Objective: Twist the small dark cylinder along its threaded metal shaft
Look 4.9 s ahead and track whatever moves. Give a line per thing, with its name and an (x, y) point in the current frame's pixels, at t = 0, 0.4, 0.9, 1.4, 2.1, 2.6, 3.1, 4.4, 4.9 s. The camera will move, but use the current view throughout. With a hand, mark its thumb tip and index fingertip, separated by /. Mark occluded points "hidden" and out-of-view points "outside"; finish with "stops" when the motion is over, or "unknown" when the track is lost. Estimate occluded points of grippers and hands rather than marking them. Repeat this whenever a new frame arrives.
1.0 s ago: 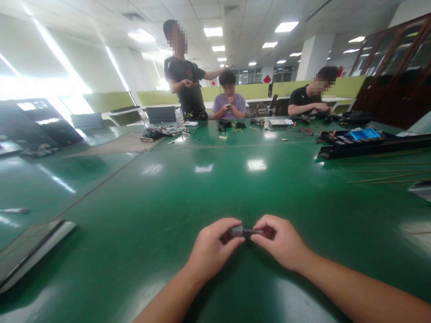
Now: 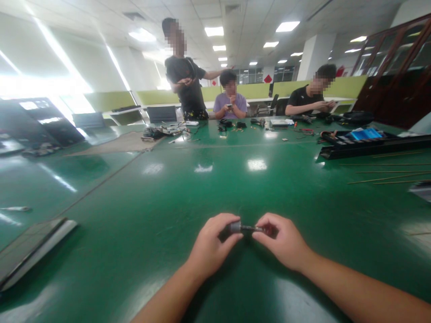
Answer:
small dark cylinder on threaded metal shaft: (240, 228) (239, 227) (239, 227) (238, 226) (186, 210) (139, 247) outside outside (101, 262)
left hand: (239, 235)/(239, 221) (238, 235)/(239, 220) (237, 234)/(238, 220) (237, 234)/(238, 220) (201, 210)/(193, 203) unknown
right hand: (255, 234)/(258, 234) (255, 233)/(258, 234) (256, 232)/(259, 233) (256, 232)/(259, 233) (267, 211)/(266, 228) (257, 222)/(258, 238) (252, 245)/(249, 256) (248, 253)/(244, 276) (247, 255)/(244, 277)

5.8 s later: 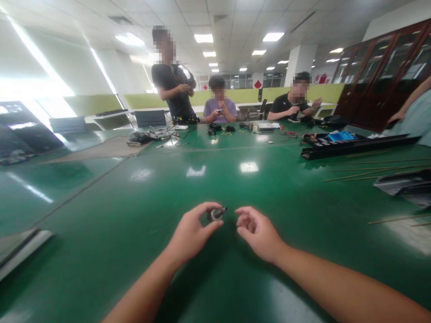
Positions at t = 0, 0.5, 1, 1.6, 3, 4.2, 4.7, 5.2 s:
small dark cylinder on threaded metal shaft: (218, 214) (223, 231) (227, 235) stops
left hand: (220, 221)/(220, 209) (223, 238)/(226, 221) (227, 243)/(226, 231) stops
right hand: (239, 229)/(235, 214) (239, 240)/(233, 221) (239, 242)/(233, 233) (234, 239)/(230, 236) (235, 240)/(232, 238) stops

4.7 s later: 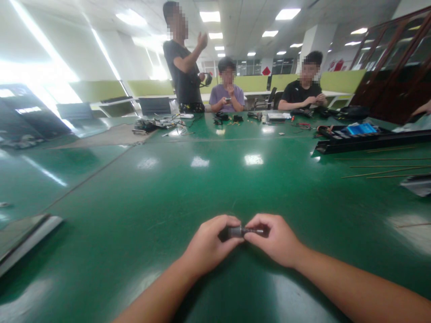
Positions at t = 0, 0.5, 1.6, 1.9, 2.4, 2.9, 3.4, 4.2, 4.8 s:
small dark cylinder on threaded metal shaft: (240, 231) (240, 231) (238, 230) (238, 230) (237, 230) (236, 228) (235, 227) (233, 225) (233, 224)
left hand: (240, 239)/(239, 228) (240, 239)/(240, 228) (239, 238)/(238, 227) (239, 237)/(238, 227) (238, 237)/(237, 227) (237, 235)/(236, 225) (236, 234)/(235, 223) (234, 232)/(233, 221) (233, 230)/(233, 219)
right hand: (247, 236)/(246, 234) (247, 236)/(247, 234) (247, 233)/(248, 233) (247, 233)/(248, 234) (247, 233)/(248, 233) (248, 231)/(249, 231) (249, 229)/(250, 229) (251, 227)/(252, 226) (251, 226)/(253, 226)

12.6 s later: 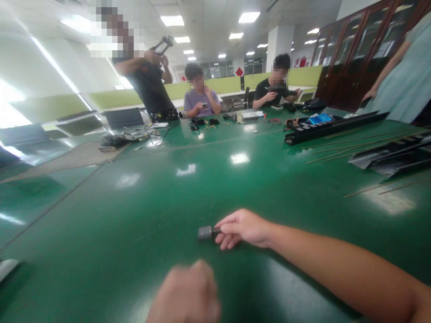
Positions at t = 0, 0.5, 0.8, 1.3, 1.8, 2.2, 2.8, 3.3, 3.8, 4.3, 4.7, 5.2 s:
left hand: (229, 267)/(228, 243) (169, 216)/(172, 208) (202, 251)/(204, 225) (214, 236)/(215, 227) (211, 242)/(212, 228) (211, 242)/(212, 227) (211, 242)/(212, 227) stops

